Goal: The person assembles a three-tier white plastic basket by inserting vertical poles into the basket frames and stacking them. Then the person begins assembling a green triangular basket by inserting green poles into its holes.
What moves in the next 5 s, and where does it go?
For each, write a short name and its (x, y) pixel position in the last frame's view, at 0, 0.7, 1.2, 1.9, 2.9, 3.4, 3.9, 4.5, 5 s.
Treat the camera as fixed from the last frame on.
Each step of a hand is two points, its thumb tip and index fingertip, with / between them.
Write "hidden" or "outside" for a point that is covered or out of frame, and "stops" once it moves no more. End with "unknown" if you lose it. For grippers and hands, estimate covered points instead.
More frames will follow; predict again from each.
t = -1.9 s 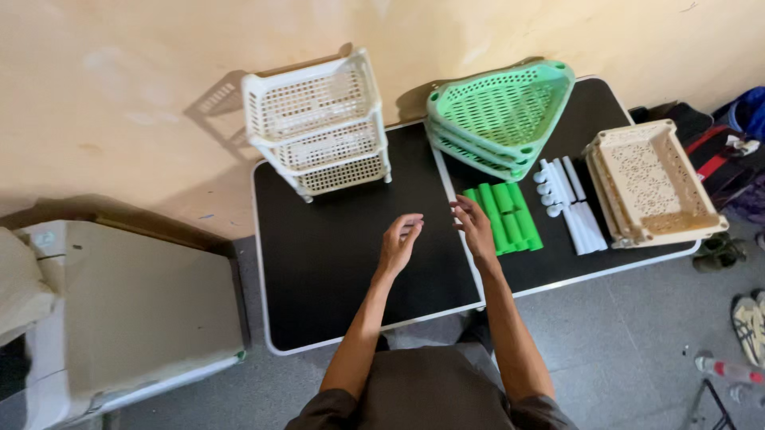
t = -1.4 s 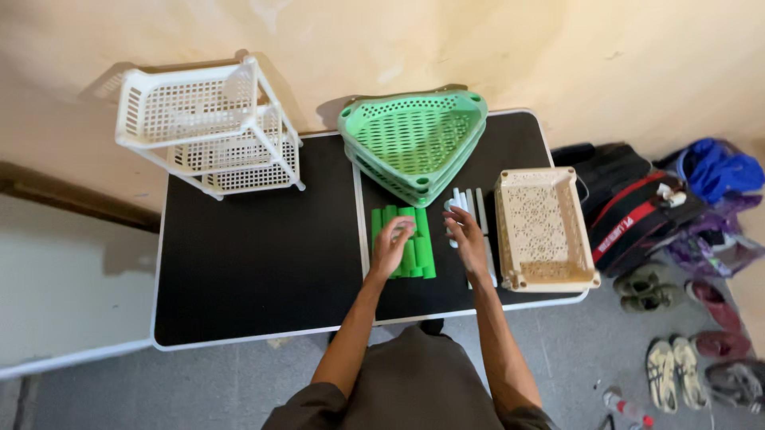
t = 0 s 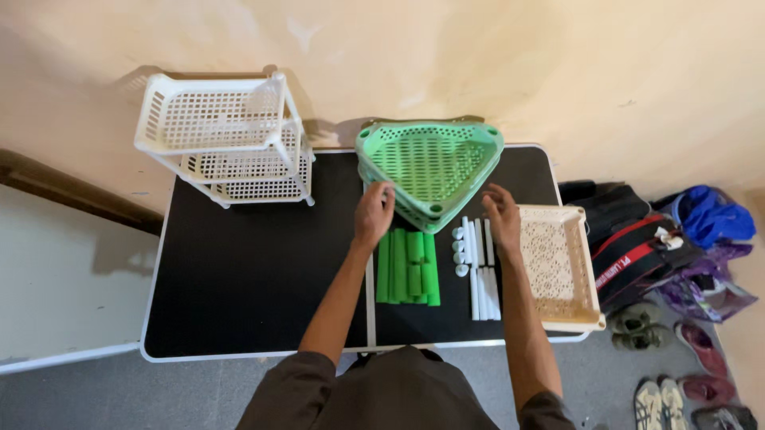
green triangular basket: (430, 165) (434, 163) (438, 157) (417, 161) (394, 233) (379, 219) (399, 190) (421, 216) (414, 232)
left hand: (392, 192)/(392, 186) (384, 159)/(351, 152) (380, 158)/(354, 144) (344, 167)/(308, 148) (323, 246)/(318, 235) (330, 250)/(308, 236) (330, 249)/(334, 218) (318, 239)/(340, 215) (320, 243)/(336, 230)
right hand: (486, 198)/(491, 185) (480, 154)/(511, 141) (497, 154)/(517, 135) (495, 155)/(519, 131) (457, 216)/(475, 187) (423, 229)/(435, 197) (414, 253)/(406, 239) (469, 249)/(454, 236) (491, 224)/(476, 207)

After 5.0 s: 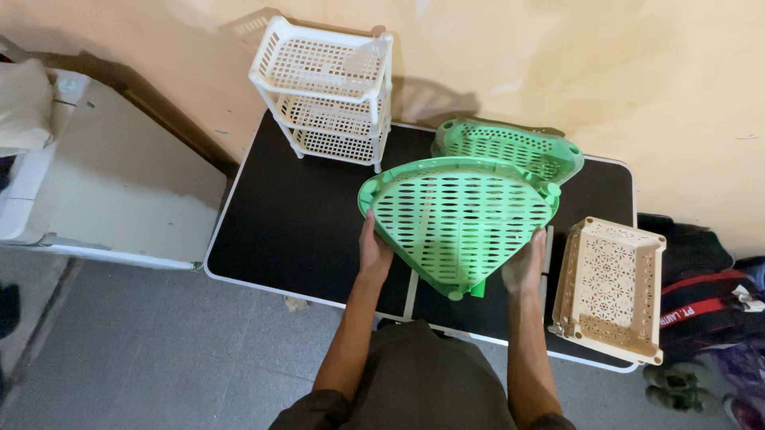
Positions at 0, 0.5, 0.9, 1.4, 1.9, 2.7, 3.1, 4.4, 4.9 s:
green triangular basket: (459, 222) (454, 223) (457, 225) (444, 219) (457, 216) (477, 210) (482, 197) (439, 207) (433, 212)
left hand: (366, 212)/(383, 204) (365, 212)/(382, 208) (371, 209)/(390, 203) (334, 216)/(369, 203) (359, 231)/(379, 242) (427, 234)/(428, 242) (413, 207)/(421, 208) (385, 227)/(386, 223) (388, 239)/(384, 230)
right hand: (542, 231)/(528, 211) (535, 229)/(523, 210) (540, 234)/(531, 214) (529, 226)/(507, 208) (516, 230)/(488, 214) (523, 225)/(499, 216) (532, 207)/(510, 200) (539, 221)/(516, 210) (523, 220)/(513, 212)

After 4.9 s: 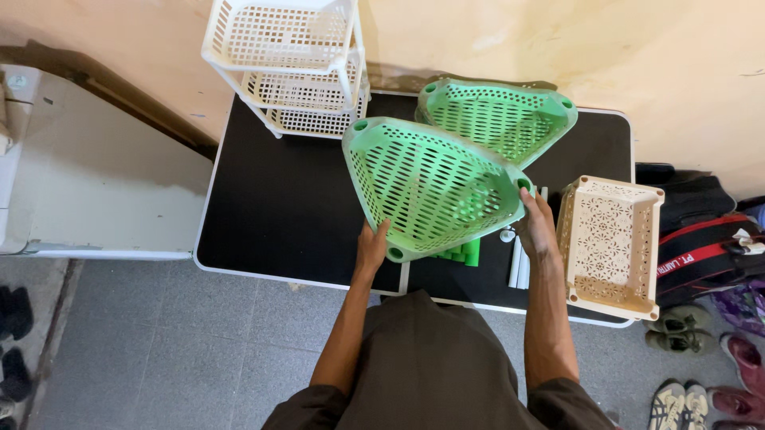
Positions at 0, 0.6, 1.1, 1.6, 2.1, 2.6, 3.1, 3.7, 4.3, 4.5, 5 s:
green triangular basket: (430, 188) (389, 194) (362, 198) (346, 209) stops
left hand: (386, 219)/(381, 209) (350, 225)/(344, 219) (326, 232)/(321, 227) (321, 236)/(312, 233) (322, 236)/(314, 233) (332, 244)/(329, 247) (335, 247)/(341, 249) (323, 243)/(312, 248) (379, 231)/(381, 230) (394, 232)/(396, 230) (458, 227)/(457, 223)
right hand: (526, 191)/(515, 182) (477, 181)/(467, 176) (435, 192)/(435, 182) (410, 198)/(417, 187) (406, 204)/(412, 186) (409, 203)/(413, 192) (433, 211)/(436, 202) (494, 238)/(495, 233) (481, 244)/(486, 236) (487, 243)/(492, 234) (509, 243)/(512, 234)

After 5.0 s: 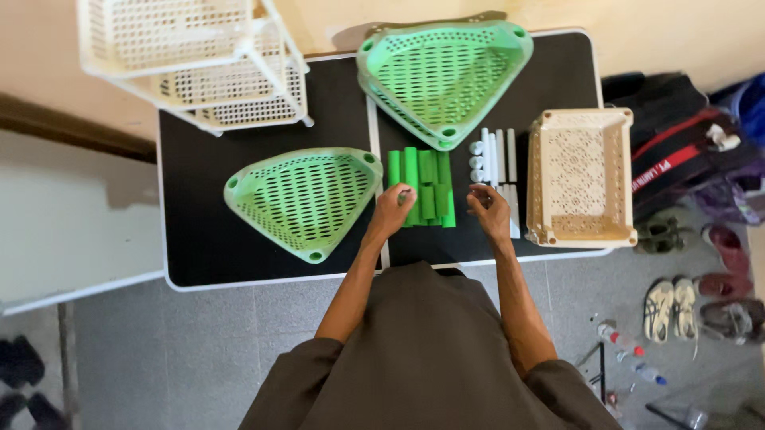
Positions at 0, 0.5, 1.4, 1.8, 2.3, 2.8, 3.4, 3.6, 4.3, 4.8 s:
short green tube: (442, 199) (442, 199) (438, 194) (451, 162) (420, 143) (414, 149) (420, 154) (429, 157) (422, 162) (430, 169)
left hand: (414, 195)/(412, 190) (436, 192)/(433, 186) (441, 204)/(439, 172) (455, 187)/(449, 141) (409, 155)/(392, 128) (403, 162)/(396, 142) (414, 175)/(400, 143) (424, 192)/(421, 156) (416, 170)/(403, 146) (431, 187)/(419, 169)
right hand: (469, 198)/(471, 187) (467, 193)/(468, 182) (440, 197)/(447, 186) (456, 171)/(456, 154) (421, 156)/(419, 134) (399, 165)/(405, 143) (418, 152)/(419, 123) (426, 147)/(416, 138) (427, 194)/(422, 181) (430, 174)/(432, 161)

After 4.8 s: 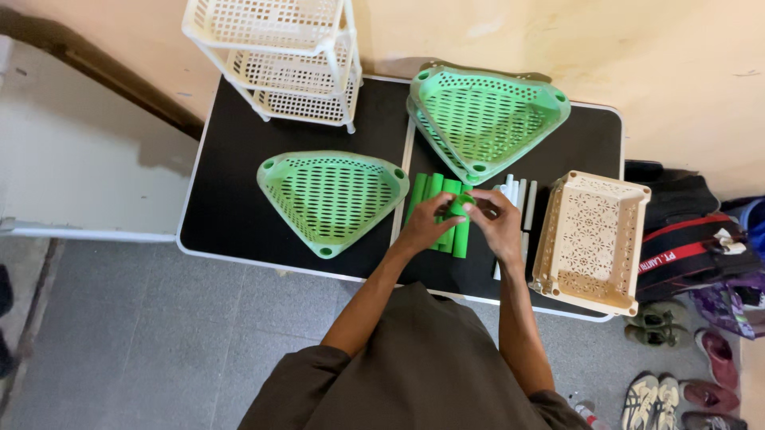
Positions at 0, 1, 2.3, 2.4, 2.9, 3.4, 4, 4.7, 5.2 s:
green triangular basket: (331, 199) (331, 199) (322, 156) (327, 153) (429, 178) (481, 216) (467, 219) (437, 208) (428, 201)
short green tube: (461, 204) (275, 260) (272, 192) (280, 187) (384, 175) (464, 183) (453, 187) (447, 184) (490, 171)
left hand: (462, 219)/(456, 199) (283, 257)/(277, 252) (293, 186)/(284, 181) (301, 183)/(290, 177) (408, 180)/(397, 165) (481, 199)/(474, 174) (463, 208)/(469, 182) (463, 199)/(454, 174) (435, 178)/(418, 144)
right hand: (467, 206)/(471, 195) (318, 237)/(314, 220) (329, 207)/(320, 177) (335, 202)/(328, 170) (438, 185)/(446, 157) (511, 194)/(521, 172) (498, 191)/(493, 174) (458, 193)/(469, 163) (502, 176)/(509, 153)

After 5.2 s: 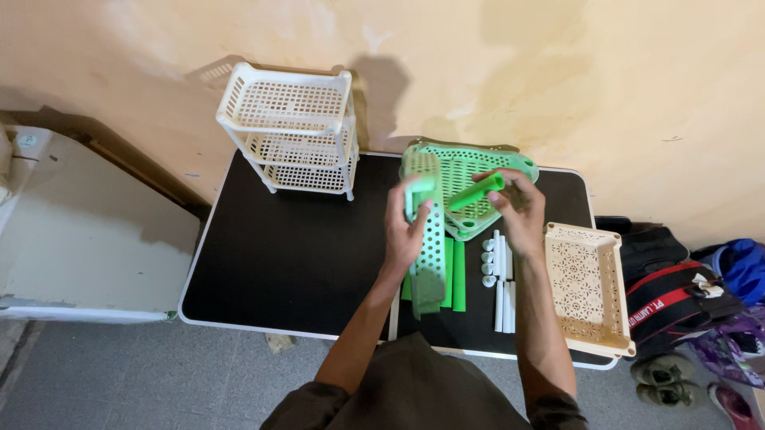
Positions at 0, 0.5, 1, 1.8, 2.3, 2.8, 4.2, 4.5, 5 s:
green triangular basket: (424, 233) (431, 251) (430, 177) (442, 173) (430, 172) (457, 179) (449, 199) (454, 188) (446, 228)
short green tube: (476, 192) (463, 209) (468, 213) (469, 220) (464, 218) (460, 244) (503, 257) hidden hidden
left hand: (431, 203)/(415, 175) (426, 201)/(417, 189) (443, 216)/(441, 200) (445, 223)/(445, 187) (438, 217)/(439, 190) (433, 236)/(423, 195) (388, 199)/(402, 191) (455, 281)/(452, 246) (419, 313)/(431, 289)
right hand: (486, 195)/(489, 176) (449, 217)/(450, 192) (454, 231)/(458, 199) (453, 235)/(461, 207) (451, 234)/(453, 205) (479, 197)/(477, 184) (452, 272)/(468, 228) (535, 221)/(527, 202) (486, 236)/(488, 231)

